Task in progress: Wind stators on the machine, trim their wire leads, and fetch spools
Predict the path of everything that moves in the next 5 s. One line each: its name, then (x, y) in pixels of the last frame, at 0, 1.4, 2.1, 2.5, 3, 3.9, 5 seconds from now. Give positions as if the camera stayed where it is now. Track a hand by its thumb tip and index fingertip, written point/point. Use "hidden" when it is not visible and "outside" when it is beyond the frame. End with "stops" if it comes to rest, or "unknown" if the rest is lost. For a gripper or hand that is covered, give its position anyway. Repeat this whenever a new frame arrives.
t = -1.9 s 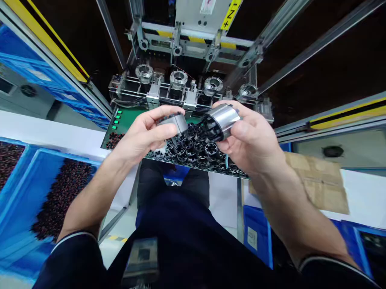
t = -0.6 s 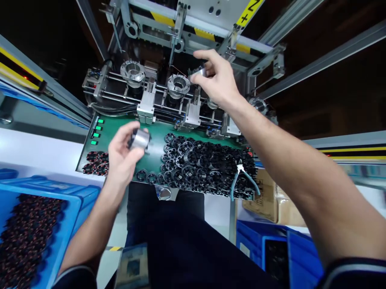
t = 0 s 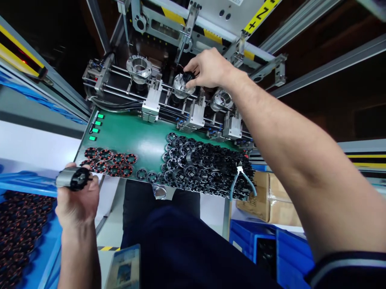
unwound steel stator with black insulator: (74, 178) (108, 109) (141, 62) (140, 61) stops
unwound steel stator with black insulator: (153, 177) (153, 177) (153, 177) (153, 177) (153, 180) (286, 131) outside
unwound steel stator with black insulator: (142, 174) (142, 174) (142, 174) (142, 174) (141, 178) (192, 118) (262, 181)
left hand: (60, 181)/(73, 165) (104, 164)/(108, 149) (83, 188)/(84, 181) (95, 193)/(91, 185) (141, 185)/(143, 179) (204, 131)/(197, 109) (299, 199)/(249, 174)
right hand: (185, 90)/(184, 75) (116, 119)/(111, 96) (144, 73)/(140, 55) (134, 91)/(139, 69) (152, 188)/(152, 176) (270, 140)/(277, 122) outside/(333, 202)

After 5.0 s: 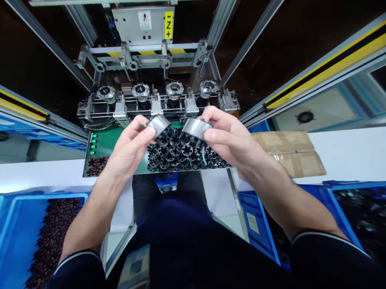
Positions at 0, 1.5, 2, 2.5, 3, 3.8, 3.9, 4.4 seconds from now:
unwound steel stator with black insulator: (196, 129) (199, 95) (206, 93) (217, 75) (212, 79) (204, 84) stops
unwound steel stator with black insulator: (158, 127) (156, 102) (143, 138) (133, 173) (127, 167) (161, 134) (160, 128) (174, 79)
left hand: (155, 124)/(153, 126) (164, 109)/(158, 99) (149, 140)/(139, 131) (137, 172)/(128, 167) (132, 166)/(122, 164) (152, 130)/(163, 135) (154, 126)/(165, 132) (115, 93)/(105, 87)
right hand: (199, 133)/(196, 123) (189, 104)/(192, 95) (207, 94)/(200, 79) (208, 82)/(213, 70) (204, 85)/(208, 76) (171, 135)/(158, 115) (159, 141)/(149, 126) (167, 86)/(172, 73)

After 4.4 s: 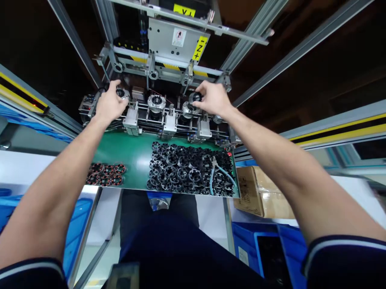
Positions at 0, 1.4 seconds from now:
unwound steel stator with black insulator: (195, 99) (190, 106)
left hand: (132, 97)/(121, 88) (155, 118)/(152, 94)
right hand: (187, 104)/(194, 91) (221, 128)/(225, 107)

